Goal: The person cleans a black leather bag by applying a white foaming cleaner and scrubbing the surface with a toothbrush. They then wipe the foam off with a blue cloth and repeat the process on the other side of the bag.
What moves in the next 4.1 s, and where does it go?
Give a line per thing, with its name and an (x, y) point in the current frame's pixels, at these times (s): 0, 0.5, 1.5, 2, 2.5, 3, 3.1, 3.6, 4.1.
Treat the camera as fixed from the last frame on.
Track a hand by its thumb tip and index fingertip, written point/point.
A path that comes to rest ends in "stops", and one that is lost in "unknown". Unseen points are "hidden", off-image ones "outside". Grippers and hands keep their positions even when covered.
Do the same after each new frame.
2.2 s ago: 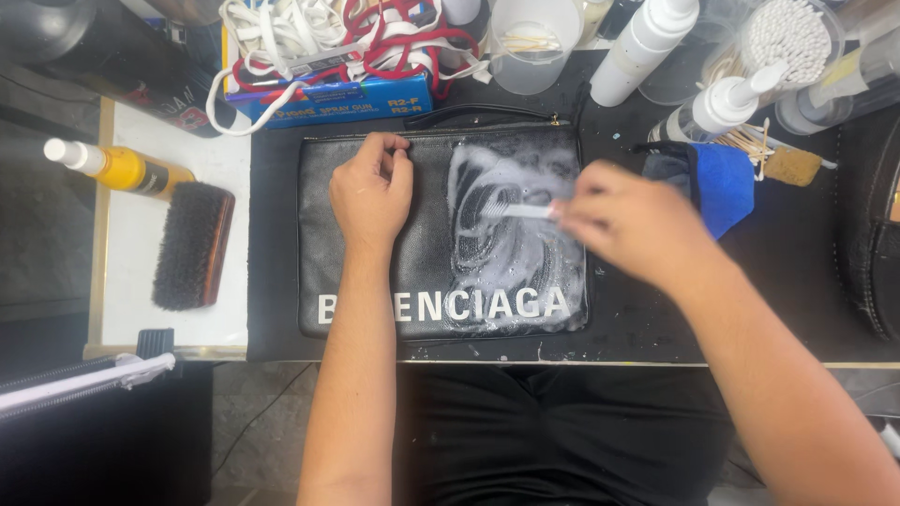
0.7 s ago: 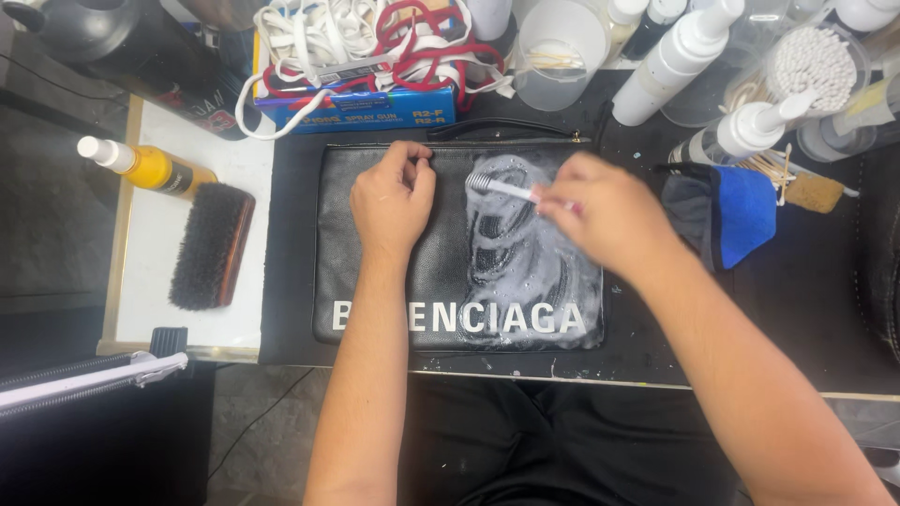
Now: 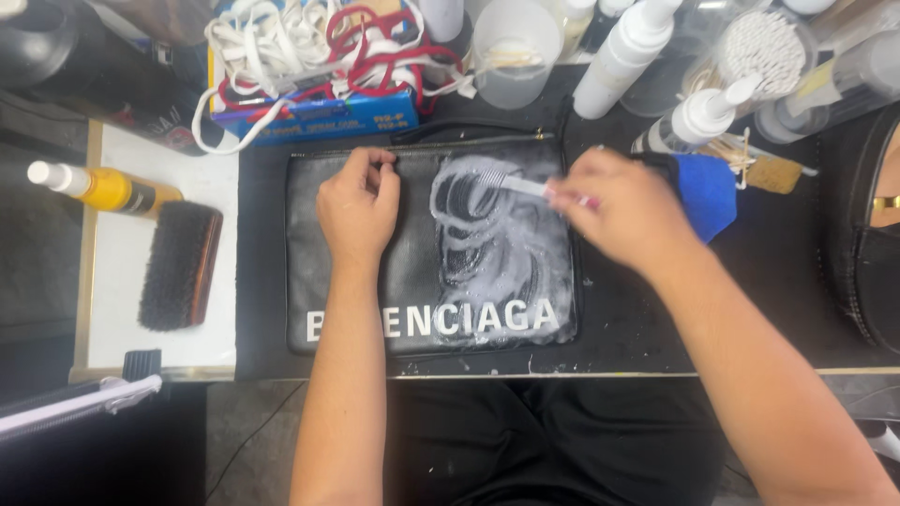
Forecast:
pink and white toothbrush: (548, 191) (583, 227) (513, 303) (505, 291) (518, 272) (517, 294) (505, 290) (520, 290) (518, 318)
right hand: (561, 215)/(558, 201) (591, 229)/(586, 212) (519, 304)/(514, 292) (520, 305)/(513, 293) (523, 298)/(522, 288) (524, 309)/(514, 296) (524, 309)/(516, 298) (524, 309)/(528, 300) (534, 318)/(531, 305)

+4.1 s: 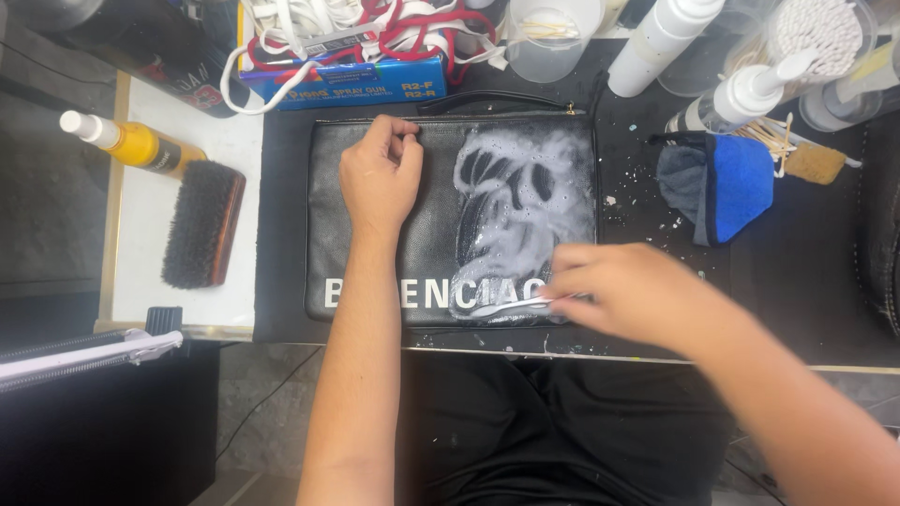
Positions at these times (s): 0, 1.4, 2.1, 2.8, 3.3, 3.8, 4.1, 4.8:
pink and white toothbrush: (540, 301) (616, 308) (595, 300) (622, 310) (678, 233) (693, 256) stops
blue and grey cloth: (713, 186) (713, 186) (713, 186) (713, 186) (713, 186) (713, 186) (724, 183) (588, 151)
right hand: (557, 301)/(554, 288) (627, 311)/(629, 298) (605, 316)/(596, 298) (636, 324)/(627, 300) (694, 264)/(686, 234) (714, 250)/(763, 206) (725, 210)/(763, 174) (615, 143)/(618, 111)

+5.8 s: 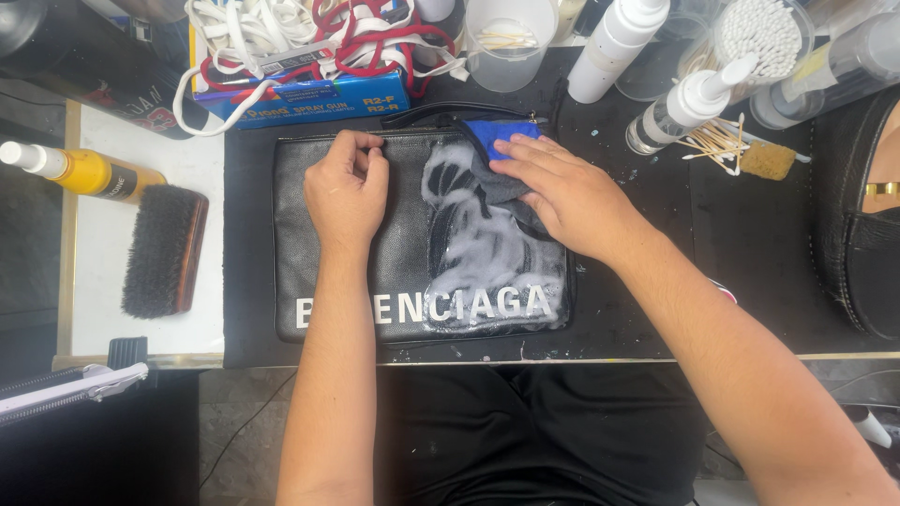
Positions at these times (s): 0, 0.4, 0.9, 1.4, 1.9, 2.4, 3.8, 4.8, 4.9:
blue and grey cloth: (510, 166) (507, 178) (503, 213) (487, 174) (436, 149) (428, 173) (522, 233) (537, 279) (536, 278)
left hand: (377, 150)/(377, 145) (377, 150)/(377, 145) (375, 151)/(377, 146) (371, 153)/(372, 146) (325, 140)/(335, 132) (332, 141)/(341, 135) (346, 144)/(355, 142) stops
right hand: (526, 199)/(497, 164) (530, 213)/(497, 181) (543, 236)/(498, 218) (497, 164)/(474, 158) (461, 147)/(430, 116) (457, 169)/(422, 161) (537, 253)/(534, 223) (563, 329)/(523, 269) (557, 329)/(523, 270)

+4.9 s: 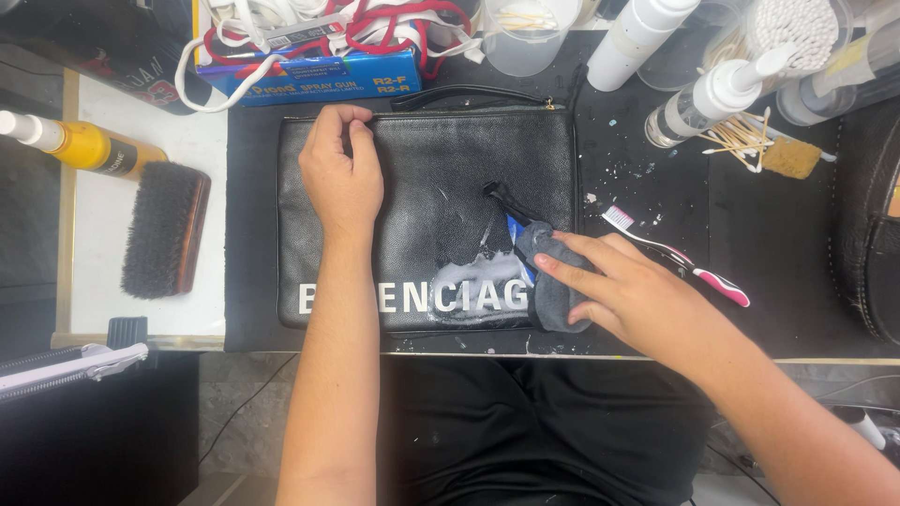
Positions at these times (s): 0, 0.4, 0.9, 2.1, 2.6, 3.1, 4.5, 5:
blue and grey cloth: (550, 270) (527, 280) (482, 287) (539, 277) (520, 284) (527, 265) (459, 257) (586, 304)
right hand: (569, 322)/(537, 261) (526, 324)/(522, 255) (462, 323)/(495, 254) (542, 273)/(546, 251) (516, 314)/(519, 275) (531, 290)/(526, 256) (473, 283)/(456, 261) (586, 335)/(572, 319)

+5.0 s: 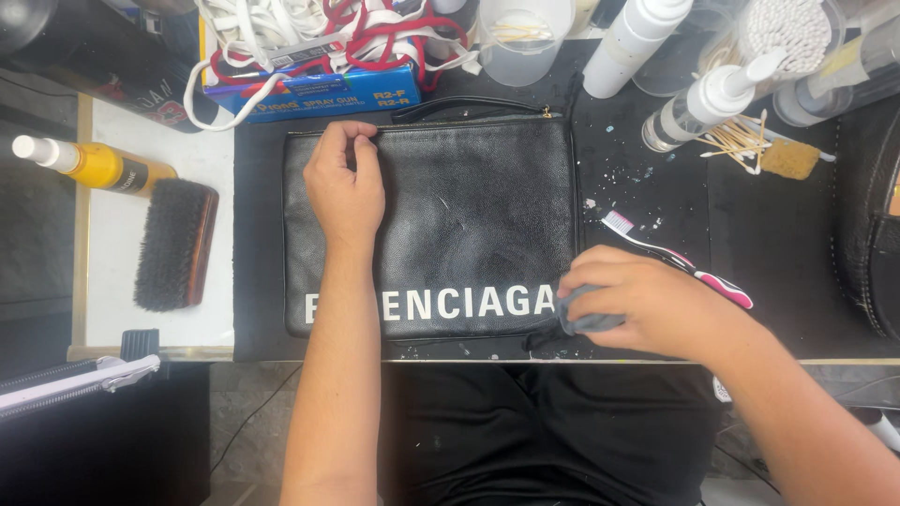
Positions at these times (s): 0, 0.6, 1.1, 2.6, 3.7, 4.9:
blue and grey cloth: (585, 309) (466, 345) (530, 260) (665, 270) (672, 265) (712, 214)
left hand: (361, 134)/(367, 131) (356, 133)/(362, 129) (360, 130)/(366, 128) (609, 374)/(559, 292) (617, 305)/(574, 212) (623, 291)/(566, 197)
right hand: (586, 340)/(571, 324) (490, 369)/(471, 348) (549, 248)/(538, 226) (668, 275)/(701, 248) (673, 267)/(711, 246) (684, 227)/(698, 213)

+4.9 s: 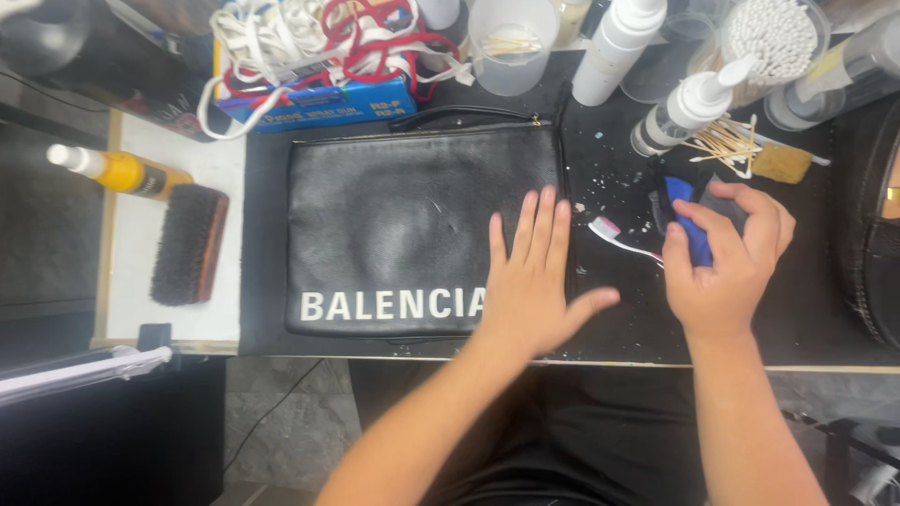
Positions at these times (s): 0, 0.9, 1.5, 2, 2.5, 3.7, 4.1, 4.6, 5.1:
black leather Balenciaga pouch: (426, 232) (426, 232) (423, 231) (413, 217) (208, 96) (411, 229) stops
pink and white toothbrush: (651, 256) (650, 255) (686, 248) (706, 260) (706, 260) (706, 260) (706, 260) (678, 270) (700, 291)
blue and grey cloth: (683, 218) (758, 225) (758, 225) (758, 225) (758, 225) (758, 225) (771, 198) (774, 220) (724, 217)
left hand: (611, 295)/(554, 203) (516, 155)/(510, 116) (540, 178)/(533, 105) (487, 136)/(462, 73) (158, 134)/(83, 13) (283, 320)/(251, 292) (518, 316)/(517, 291) (662, 252)/(651, 223) (665, 273)/(668, 249)
right hand: (671, 233)/(683, 218) (646, 256)/(652, 251) (651, 241)/(647, 208) (627, 269)/(628, 239) (523, 311)/(505, 216) (623, 208)/(645, 162) (770, 194)/(793, 203) (780, 242)/(788, 212) (737, 215)/(746, 211)

